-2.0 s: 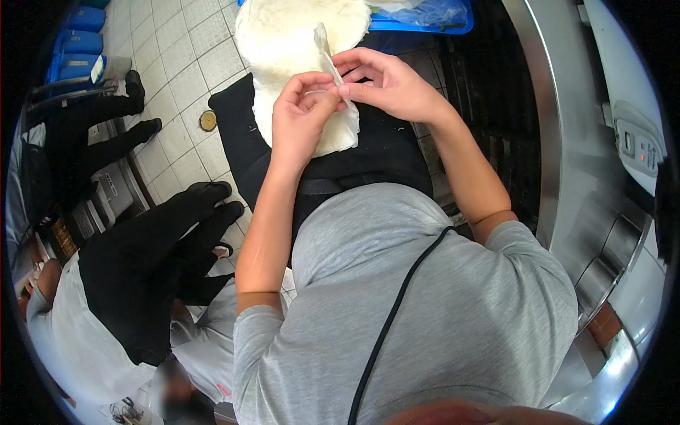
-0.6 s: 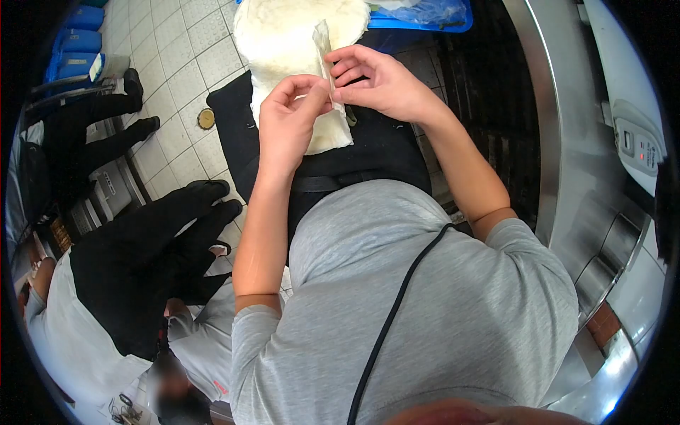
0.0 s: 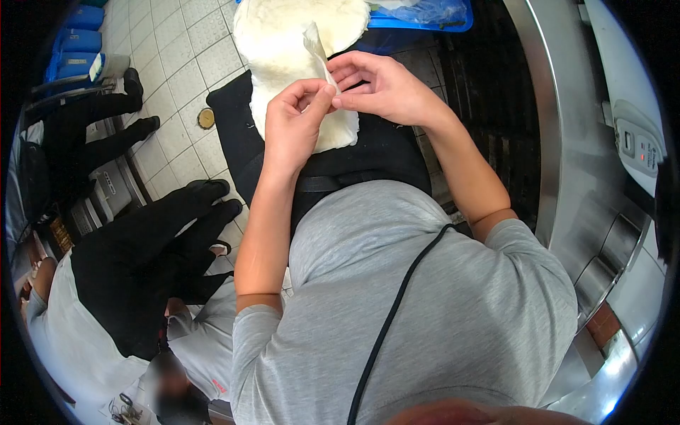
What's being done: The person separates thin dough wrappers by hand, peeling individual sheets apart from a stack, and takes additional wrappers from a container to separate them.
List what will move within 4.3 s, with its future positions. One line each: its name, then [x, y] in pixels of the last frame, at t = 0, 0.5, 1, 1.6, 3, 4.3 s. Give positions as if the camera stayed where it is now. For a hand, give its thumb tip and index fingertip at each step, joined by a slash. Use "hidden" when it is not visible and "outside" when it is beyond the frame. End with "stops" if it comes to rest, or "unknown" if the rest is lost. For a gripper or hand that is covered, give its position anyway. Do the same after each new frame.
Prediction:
thin stack of dough wrappers: [327, 106] [324, 97] [317, 64] [294, 48] [301, 51] [290, 51]
left hand: [330, 86]/[334, 87] [311, 83]/[315, 86] [356, 119]/[342, 82] [315, 88]/[313, 86] [337, 100]/[329, 74] [315, 78]/[320, 75]
right hand: [336, 102]/[325, 71] [339, 110]/[330, 75] [358, 75]/[351, 59] [360, 25]/[357, 24] [356, 37]/[353, 48] [327, 88]/[323, 60]

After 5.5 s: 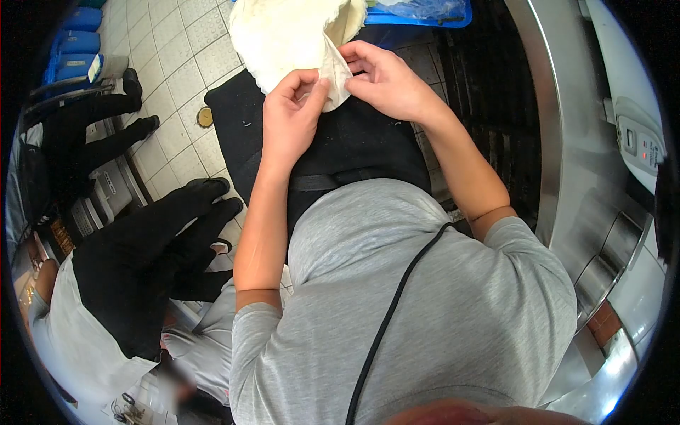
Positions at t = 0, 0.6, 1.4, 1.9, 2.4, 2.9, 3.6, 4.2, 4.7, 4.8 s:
thin stack of dough wrappers: [300, 51] [315, 58] [318, 64] [333, 93] [335, 94] [343, 102] [343, 111] [348, 115] stops
left hand: [329, 82]/[327, 79] [298, 79]/[296, 83] [327, 83]/[323, 77] [321, 79]/[314, 78] [313, 73]/[306, 77] [318, 79]/[316, 76] [326, 76]/[318, 71] [322, 79]/[319, 77] [331, 73]/[317, 74] [331, 73]/[319, 74]
right hand: [338, 83]/[330, 60] [351, 72]/[361, 74] [334, 77]/[347, 80] [343, 72]/[358, 78] [345, 71]/[358, 79] [341, 69]/[350, 73] [340, 82]/[345, 80] [336, 68]/[336, 52] [338, 80]/[336, 74] [340, 78]/[337, 73]

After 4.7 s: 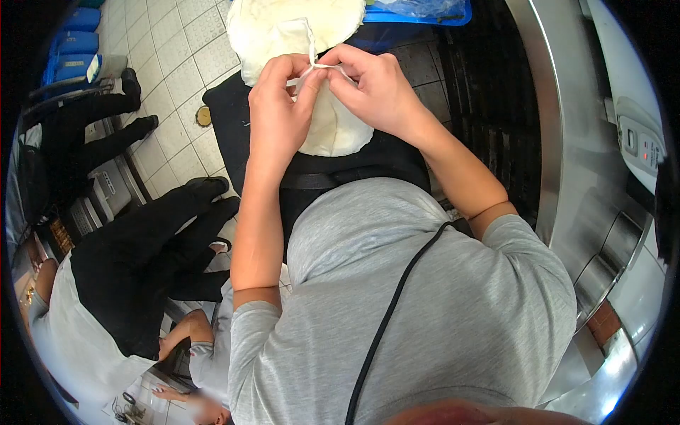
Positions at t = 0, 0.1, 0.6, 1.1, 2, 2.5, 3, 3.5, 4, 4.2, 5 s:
left hand: [320, 69]/[307, 70] [321, 69]/[309, 70] [317, 77]/[308, 81] [318, 70]/[309, 75] [311, 78]/[306, 65] [325, 63]/[304, 64] [307, 66]/[300, 62] [303, 75]/[294, 84] [301, 71]/[290, 68] [305, 73]/[296, 68] [308, 61]/[298, 63]
right hand: [327, 75]/[326, 70] [330, 74]/[327, 69] [325, 77]/[335, 69] [336, 63]/[358, 67] [320, 54]/[336, 50] [330, 63]/[341, 59] [320, 61]/[335, 56] [327, 53]/[347, 57] [323, 65]/[341, 63] [313, 60]/[335, 56] [330, 64]/[338, 59]

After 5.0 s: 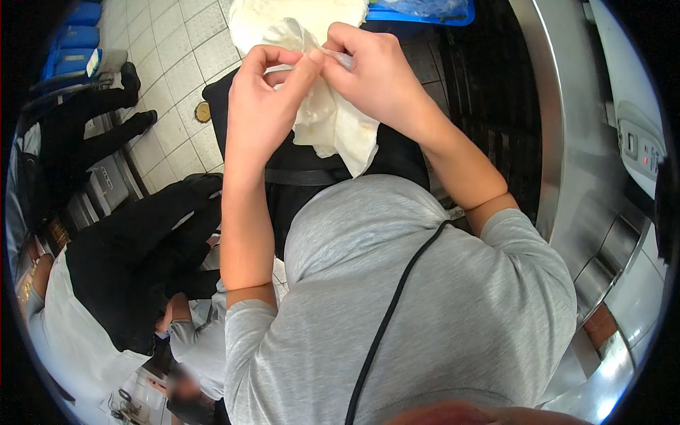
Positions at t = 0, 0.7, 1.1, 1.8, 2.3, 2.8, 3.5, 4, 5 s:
thin stack of dough wrappers: [340, 117] [347, 105] [318, 107] [336, 104] [336, 104] [333, 103] [332, 109] [325, 101] [330, 99]
single thin dough wrapper: hidden hidden hidden [292, 51] [296, 47] [292, 50] [282, 49] [289, 70] [295, 68]
left hand: [305, 56]/[295, 58] [301, 87]/[294, 99] [199, 99]/[208, 114] [333, 85]/[315, 82] [311, 69]/[297, 82] [296, 78]/[287, 83] [294, 66]/[285, 77] [308, 90]/[289, 93] [299, 95]/[290, 88]
right hand: [327, 59]/[335, 54] [322, 53]/[331, 47] [296, 42]/[305, 47] [331, 62]/[337, 63] [328, 54]/[338, 51] [330, 45]/[345, 45] [306, 49]/[323, 40] [375, 25]/[378, 37] [342, 21]/[344, 51]

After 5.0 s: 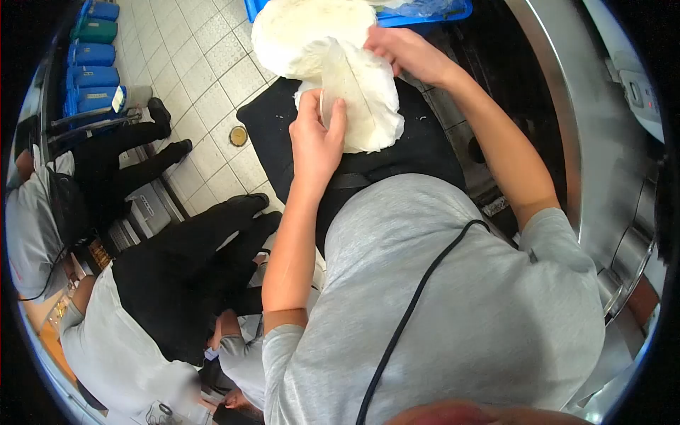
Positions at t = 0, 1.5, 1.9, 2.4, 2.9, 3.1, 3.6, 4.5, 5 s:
thin stack of dough wrappers: [367, 104] [372, 116] [361, 85] [354, 97] [351, 100] [346, 96] [346, 96] [346, 96] [345, 86]
single thin dough wrapper: [331, 80] [267, 134] [242, 131] [246, 134] [213, 126] [225, 116] [353, 10] outside outside
left hand: [339, 103]/[329, 98] [213, 116]/[207, 118] [189, 139]/[187, 140] [199, 147]/[196, 148] [166, 125]/[166, 125] [210, 92]/[200, 89] [363, 170]/[356, 149] [295, 146]/[289, 143] [393, 100]/[378, 89]
right hand: [366, 33]/[371, 60] [374, 63]/[362, 50] [373, 54]/[360, 44] [369, 56]/[369, 50] [376, 46]/[392, 31] [316, 53]/[304, 62] outside [398, 3]/[400, 11] [387, 58]/[384, 56]

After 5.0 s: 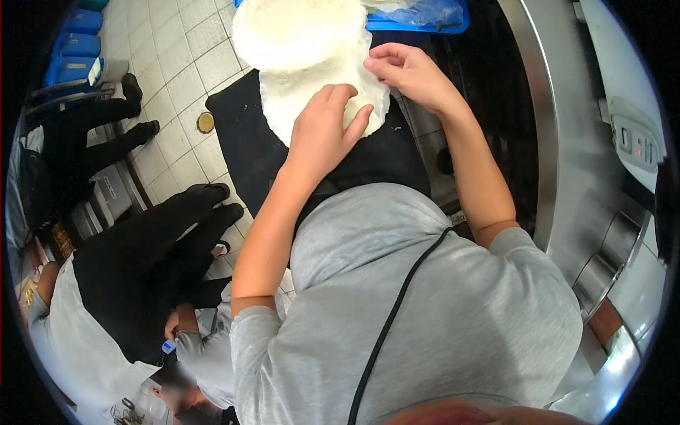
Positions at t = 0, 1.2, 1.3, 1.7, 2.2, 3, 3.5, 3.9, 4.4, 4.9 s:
thin stack of dough wrappers: [317, 90] [306, 97] [307, 97] [306, 96] [306, 96] [307, 97] [306, 95] [311, 95] [325, 103] [328, 104]
left hand: [367, 109]/[352, 96] [360, 106]/[348, 100] [357, 105]/[348, 99] [352, 105]/[347, 101] [346, 101]/[345, 102] [343, 103]/[344, 101] [344, 100]/[344, 99] [340, 108]/[337, 108] [337, 93]/[330, 100] [332, 98]/[328, 105]
right hand: [367, 64]/[365, 61] [357, 90]/[348, 73] [357, 89]/[348, 73] [354, 92]/[346, 74] [350, 94]/[346, 86] [345, 98]/[345, 90] [350, 99]/[355, 96] [356, 94]/[368, 94] [358, 94]/[366, 92] [351, 84]/[363, 87]

